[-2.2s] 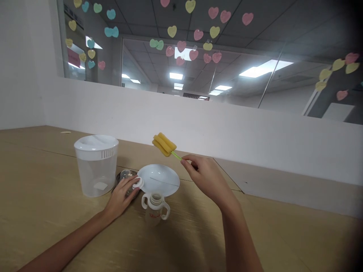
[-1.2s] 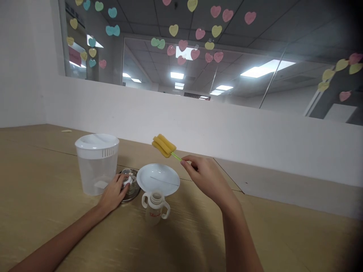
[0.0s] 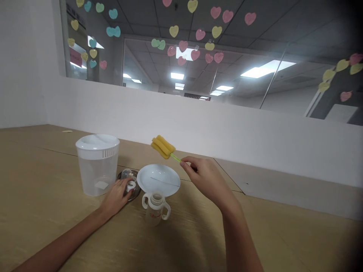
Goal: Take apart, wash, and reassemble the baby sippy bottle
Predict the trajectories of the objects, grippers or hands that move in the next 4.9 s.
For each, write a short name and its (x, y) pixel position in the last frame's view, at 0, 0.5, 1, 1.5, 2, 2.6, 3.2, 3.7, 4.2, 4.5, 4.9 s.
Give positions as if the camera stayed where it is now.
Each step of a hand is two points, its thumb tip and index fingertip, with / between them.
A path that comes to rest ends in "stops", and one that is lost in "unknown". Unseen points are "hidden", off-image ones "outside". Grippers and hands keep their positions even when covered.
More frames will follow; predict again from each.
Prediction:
yellow sponge brush with green handle: (176, 157) (175, 158) (176, 163) (170, 186) (174, 174) (193, 174) (184, 193) (188, 195) (185, 189) (189, 194) (188, 193)
left hand: (132, 188)/(133, 180) (131, 189)/(134, 183) (130, 184)/(132, 176) (141, 193)/(145, 187) (144, 204)/(151, 193) (102, 173)/(97, 163) (65, 161)/(56, 155) unknown
right hand: (184, 161)/(179, 168) (184, 161)/(178, 168) (185, 166)/(180, 171) (175, 189)/(173, 190) (178, 177)/(176, 177) (196, 181)/(196, 176) (191, 202)/(186, 195) (190, 197)/(189, 192) (181, 180)/(182, 173) (185, 188)/(191, 182) (190, 198)/(189, 185)

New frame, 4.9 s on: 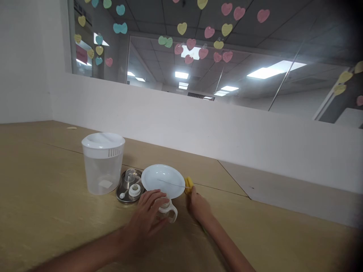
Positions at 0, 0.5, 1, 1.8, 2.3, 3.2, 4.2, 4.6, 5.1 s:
yellow sponge brush with green handle: (193, 196) (191, 194) (191, 193) (193, 190) (203, 184) (188, 171) (179, 163) (207, 159) (207, 175)
baby bottle with two white handles: (162, 210) (162, 209) (163, 211) (160, 199) (163, 179) (158, 161) (161, 162) (154, 156) (163, 159)
left hand: (164, 217)/(169, 203) (165, 215)/(165, 198) (166, 221)/(163, 198) (163, 205)/(157, 182) (167, 183)/(162, 164) (163, 162)/(170, 149) (164, 165)/(175, 157) (157, 159)/(166, 155) (166, 163)/(169, 149)
right hand: (195, 201)/(194, 188) (193, 197)/(190, 180) (189, 199)/(181, 183) (193, 198)/(186, 184) (205, 186)/(201, 180) (191, 175)/(182, 168) (188, 165)/(189, 171) (224, 155)/(217, 151) (212, 170)/(208, 175)

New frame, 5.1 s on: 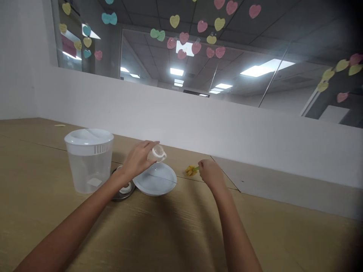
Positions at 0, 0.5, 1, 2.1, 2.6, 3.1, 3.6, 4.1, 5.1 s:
yellow sponge brush with green handle: (197, 169) (186, 186) (183, 196) stops
baby bottle with two white handles: (153, 154) (163, 188) (156, 207) (147, 208) stops
clear pitcher with white lid: (90, 160) (90, 160) (90, 160) (90, 160) (91, 159) (92, 158) (105, 139) (117, 151) (111, 165)
left hand: (155, 158)/(159, 144) (169, 192)/(169, 175) (159, 213)/(163, 195) (69, 119)/(74, 122) unknown
right hand: (202, 164)/(199, 169) (189, 191)/(188, 196) (185, 200)/(185, 205) (169, 182)/(170, 178) (173, 180)/(171, 179) (174, 179)/(173, 180) (174, 180)/(173, 180) (174, 179)/(173, 179) (155, 200)/(154, 192)

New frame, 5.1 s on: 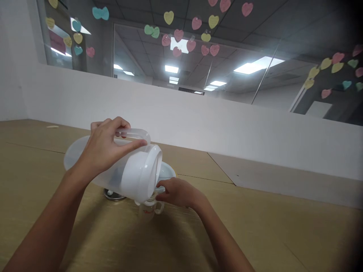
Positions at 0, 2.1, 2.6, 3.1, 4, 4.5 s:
clear pitcher with white lid: (115, 167) hidden hidden (92, 160) stops
right hand: (157, 198)/(156, 190) (170, 185)/(170, 178) (174, 178)/(174, 173) (174, 178)/(175, 171) (170, 170)/(165, 169) (181, 176)/(177, 177)

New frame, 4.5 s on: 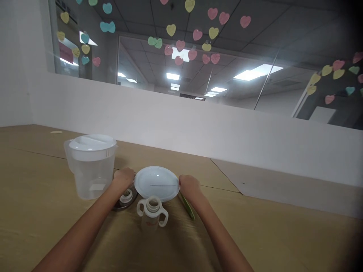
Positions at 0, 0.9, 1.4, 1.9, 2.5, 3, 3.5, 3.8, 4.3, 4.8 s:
thin wire straw brush: (167, 185) (164, 180) (171, 170) hidden hidden (177, 160) (203, 150) (206, 157) (192, 159) (199, 160)
clear silicone nipple with straw: hidden hidden hidden hidden hidden hidden (159, 169) (168, 170) stops
right hand: (184, 184)/(180, 185) (168, 182)/(163, 182) (176, 170)/(170, 169) (178, 169)/(171, 168) (180, 168)/(174, 165) (183, 167)/(176, 164) (196, 156)/(195, 153) (193, 162)/(193, 159) (185, 164)/(184, 160) (190, 164)/(190, 160)

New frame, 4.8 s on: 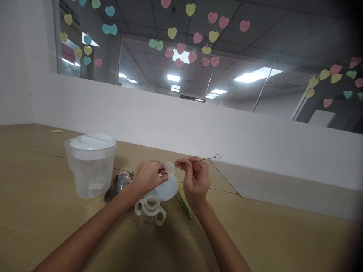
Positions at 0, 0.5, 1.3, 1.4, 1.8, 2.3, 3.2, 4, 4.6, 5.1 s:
thin wire straw brush: (196, 160) (198, 161) (193, 167) (191, 169) (185, 173) (187, 173) (189, 174) (193, 168) (170, 181) (162, 188)
clear silicone nipple with straw: (169, 169) (169, 165) (171, 171) (170, 170) (169, 174) (171, 177) (176, 175) (164, 186) (163, 182) (172, 161)
left hand: (163, 172)/(161, 176) (170, 169)/(169, 168) (173, 173)/(173, 170) (172, 172)/(171, 170) (168, 177)/(167, 176) (172, 179)/(171, 178) (173, 175)/(173, 175) (160, 185)/(163, 188) (163, 183)/(164, 185) (173, 166)/(176, 164)
right hand: (188, 164)/(188, 160) (188, 165)/(186, 161) (187, 162)/(182, 160) (184, 162)/(179, 160) (192, 168)/(180, 171) (181, 169)/(172, 179) (203, 159)/(196, 180) (208, 151)/(209, 173) (176, 176)/(175, 183) (173, 164)/(170, 157)

